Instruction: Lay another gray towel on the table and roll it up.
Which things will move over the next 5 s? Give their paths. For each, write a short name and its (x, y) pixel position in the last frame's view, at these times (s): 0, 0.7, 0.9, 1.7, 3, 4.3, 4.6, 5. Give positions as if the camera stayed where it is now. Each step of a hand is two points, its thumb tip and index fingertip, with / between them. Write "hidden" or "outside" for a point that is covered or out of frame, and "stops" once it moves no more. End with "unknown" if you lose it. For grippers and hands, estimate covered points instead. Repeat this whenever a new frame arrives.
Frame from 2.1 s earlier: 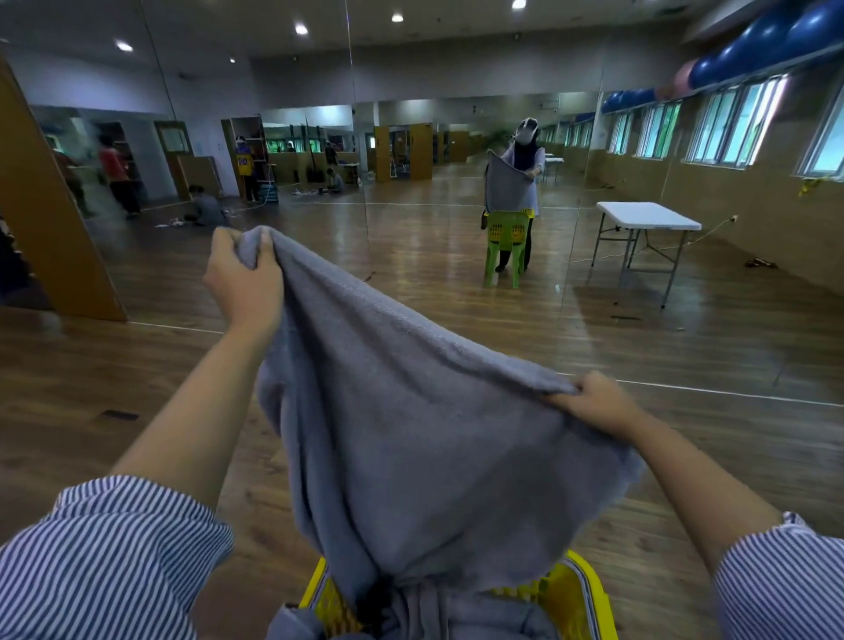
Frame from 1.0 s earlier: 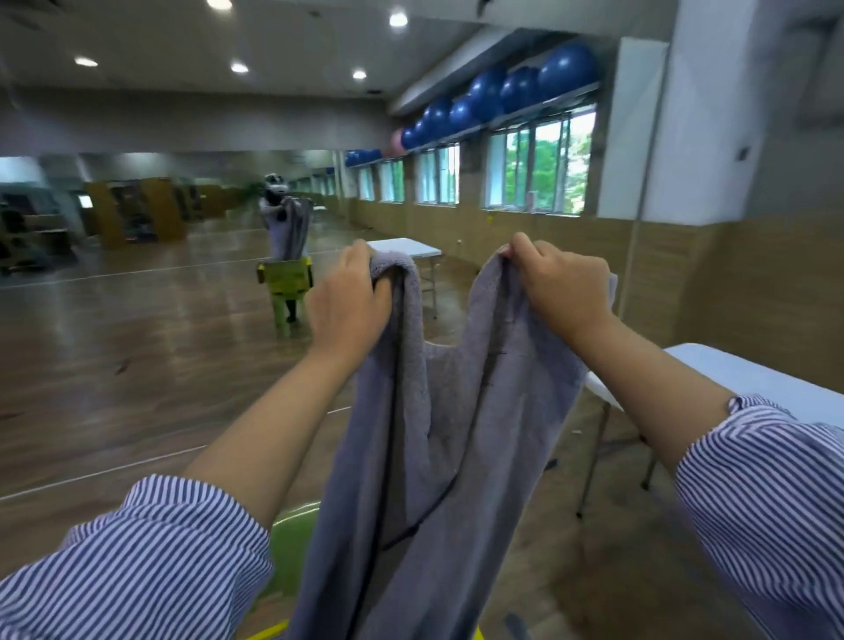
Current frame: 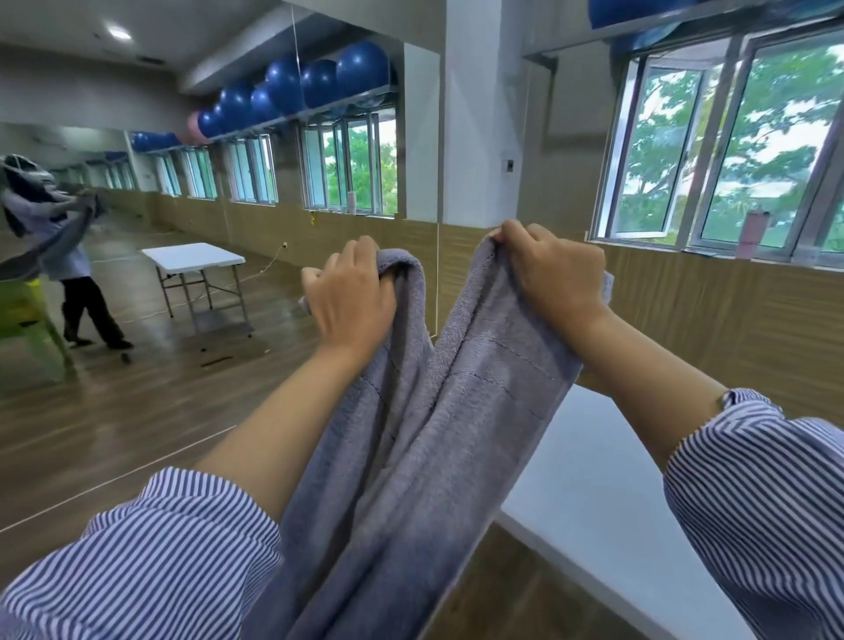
gray towel: (402, 495) (385, 436) (352, 448) (330, 414) (418, 396) (464, 420) (479, 447) (519, 475)
left hand: (375, 270)/(370, 266) (367, 233)/(360, 236) (336, 243)/(328, 246) (272, 245)/(267, 247) (371, 327)/(365, 332) (561, 444)/(566, 455) (642, 512)/(644, 533) (788, 631)/outside
right hand: (515, 235)/(510, 244) (439, 220)/(439, 226) (404, 234)/(403, 238) (360, 238)/(366, 240) (484, 289)/(495, 290) (668, 366)/(681, 378) (731, 399)/(751, 410) outside

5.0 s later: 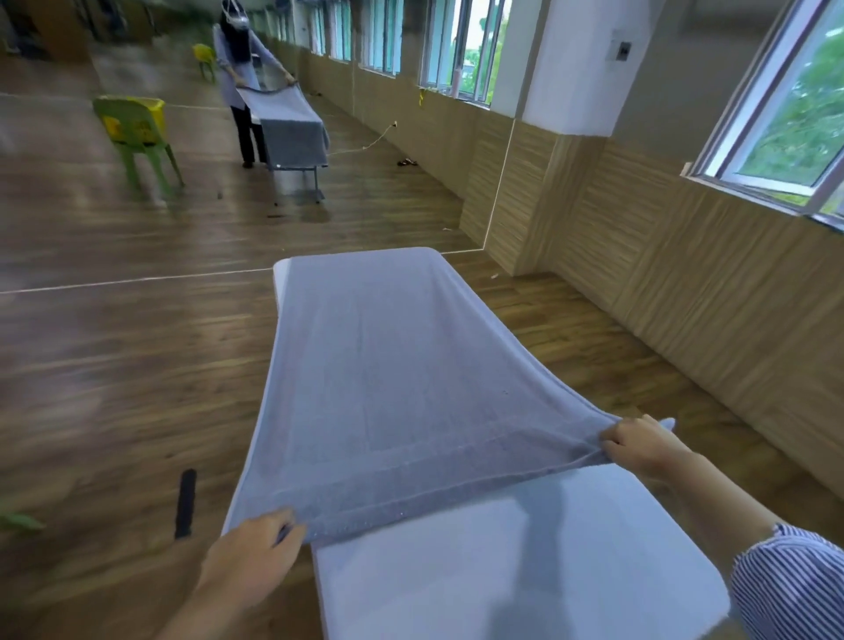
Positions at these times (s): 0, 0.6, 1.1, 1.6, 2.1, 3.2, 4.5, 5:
gray towel: (389, 369) (404, 396) (403, 385) (443, 374) (443, 374) (443, 374) (418, 356) (395, 341)
left hand: (302, 511)/(284, 536) outside outside outside/(282, 620) (186, 564)/(187, 522) (220, 276)/(227, 270) (285, 260)/(294, 262) (269, 263)/(278, 264)
right hand: (611, 440)/(629, 460) (682, 533)/(701, 552) (575, 557)/(580, 531) (399, 630)/(414, 581) (273, 550)/(297, 525) (266, 304)/(280, 302) (298, 293)/(301, 295) (283, 292)/(284, 295)

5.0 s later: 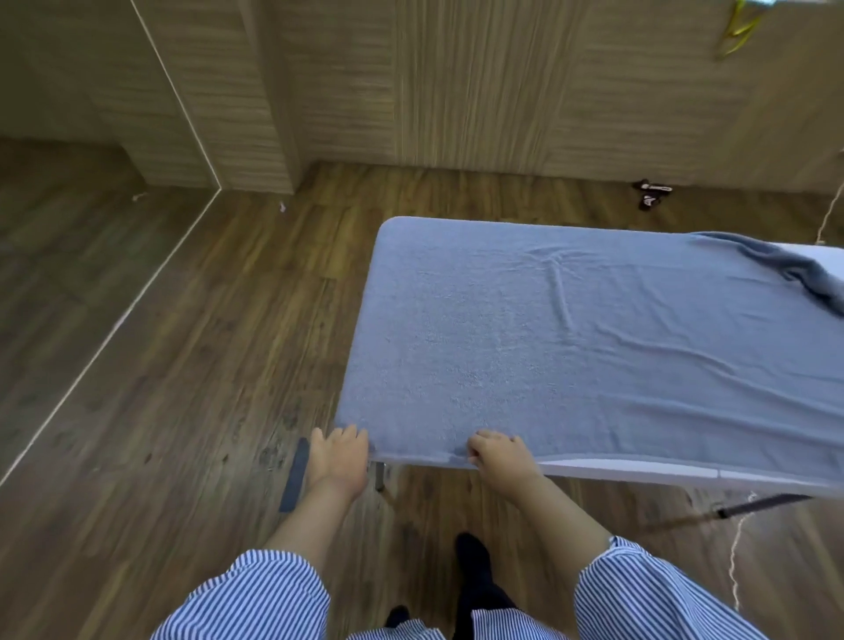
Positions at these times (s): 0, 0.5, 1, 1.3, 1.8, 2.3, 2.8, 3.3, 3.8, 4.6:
gray towel: (574, 337) (582, 335) (630, 323) (691, 323) (815, 324) (830, 340) (830, 340) (817, 313) outside (826, 295)
left hand: (362, 454)/(365, 438) (503, 407)/(501, 392) (799, 420)/(795, 397) outside outside outside outside outside outside outside
right hand: (474, 447)/(469, 447) (595, 485)/(602, 471) outside outside outside outside outside outside/(832, 294) outside/(832, 243) (842, 249)/(835, 258)

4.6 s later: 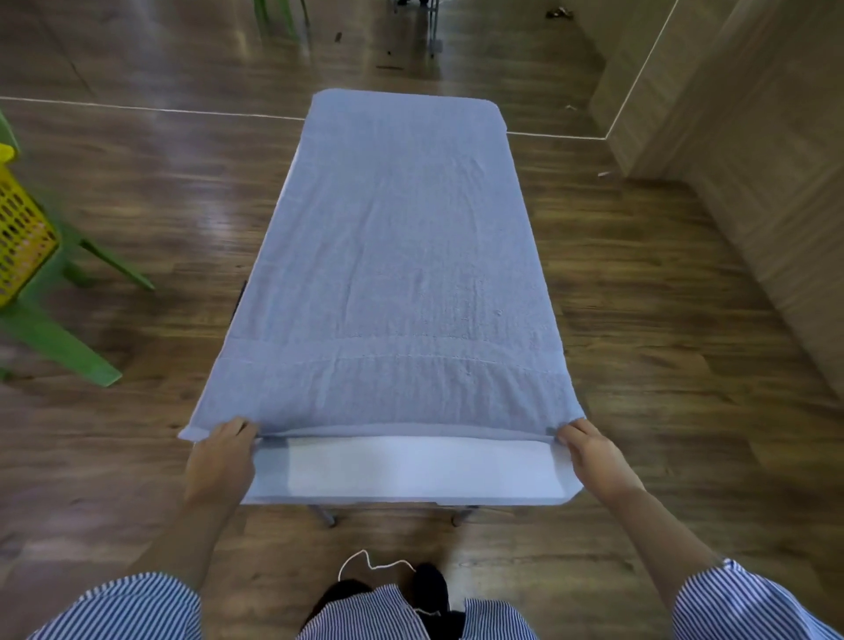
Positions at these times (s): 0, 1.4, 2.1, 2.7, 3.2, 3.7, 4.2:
left hand: (244, 458)/(253, 447) (183, 454)/(205, 436) (236, 453)/(240, 439) (204, 489)/(227, 455) (212, 464)/(225, 441) (231, 457)/(232, 438) (271, 444)/(261, 446)
right hand: (575, 448)/(556, 440) (575, 455)/(571, 453) (559, 471)/(548, 451) (574, 468)/(569, 473) (564, 463)/(559, 458) (558, 468)/(554, 447) (519, 443)/(522, 439)

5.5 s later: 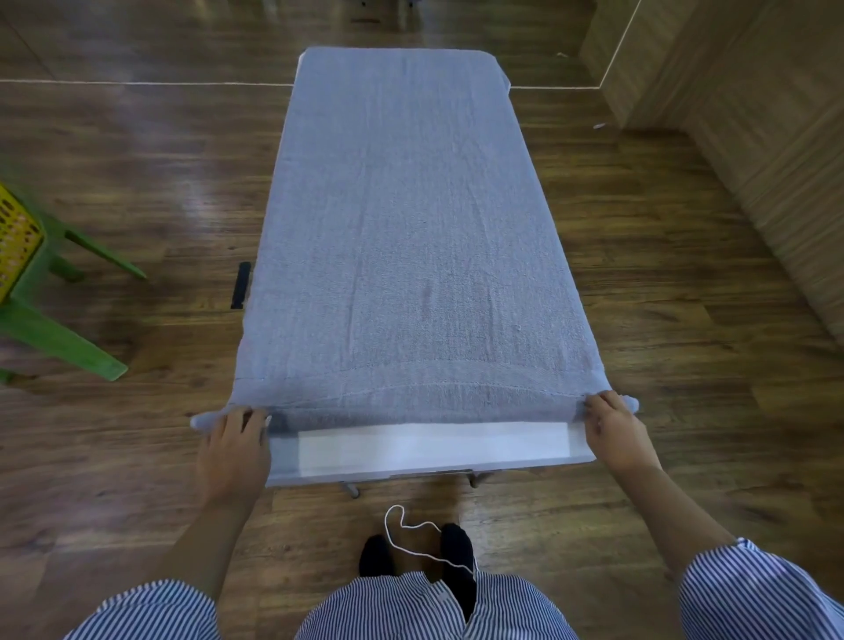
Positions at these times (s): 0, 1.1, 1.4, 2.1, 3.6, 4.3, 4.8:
gray towel: (409, 218) (410, 221) (410, 223) (410, 227) (411, 231) (409, 234) (406, 245)
left hand: (256, 437)/(256, 428) (271, 437)/(274, 412) (250, 453)/(267, 418) (279, 432)/(280, 412) (271, 442)/(290, 417) (244, 452)/(273, 411) (219, 468)/(253, 424)
right hand: (597, 422)/(591, 407) (594, 420)/(585, 397) (595, 413)/(590, 407) (585, 432)/(577, 405) (577, 420)/(569, 413) (606, 419)/(585, 395) (582, 419)/(572, 408)

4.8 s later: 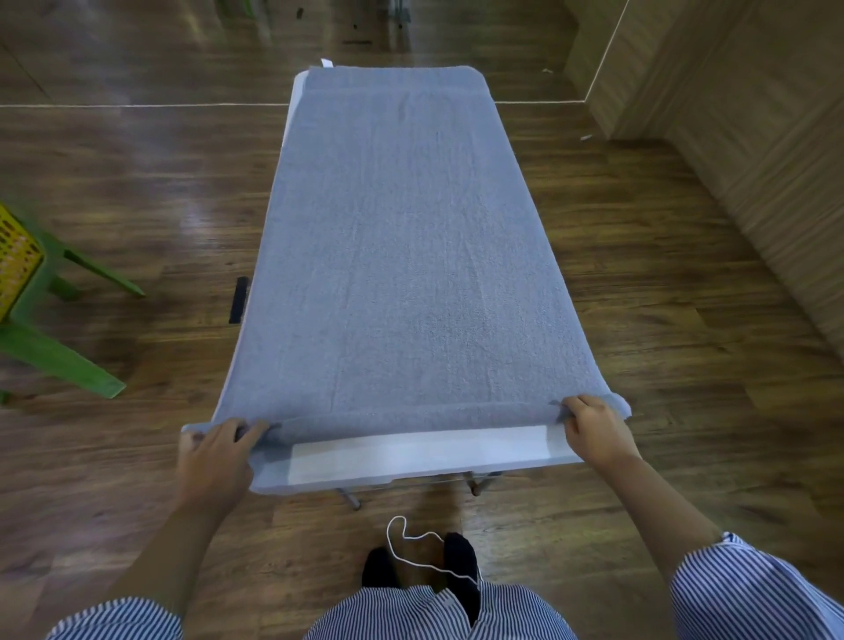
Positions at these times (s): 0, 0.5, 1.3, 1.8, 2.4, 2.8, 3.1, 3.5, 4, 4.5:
left hand: (222, 477)/(255, 432) (268, 440)/(267, 427) (277, 440)/(281, 419) (255, 466)/(280, 426) (288, 435)/(289, 413) (286, 437)/(289, 429) (286, 421)/(287, 416) (275, 439)/(288, 409) (271, 427)/(287, 407) (285, 430)/(293, 407)

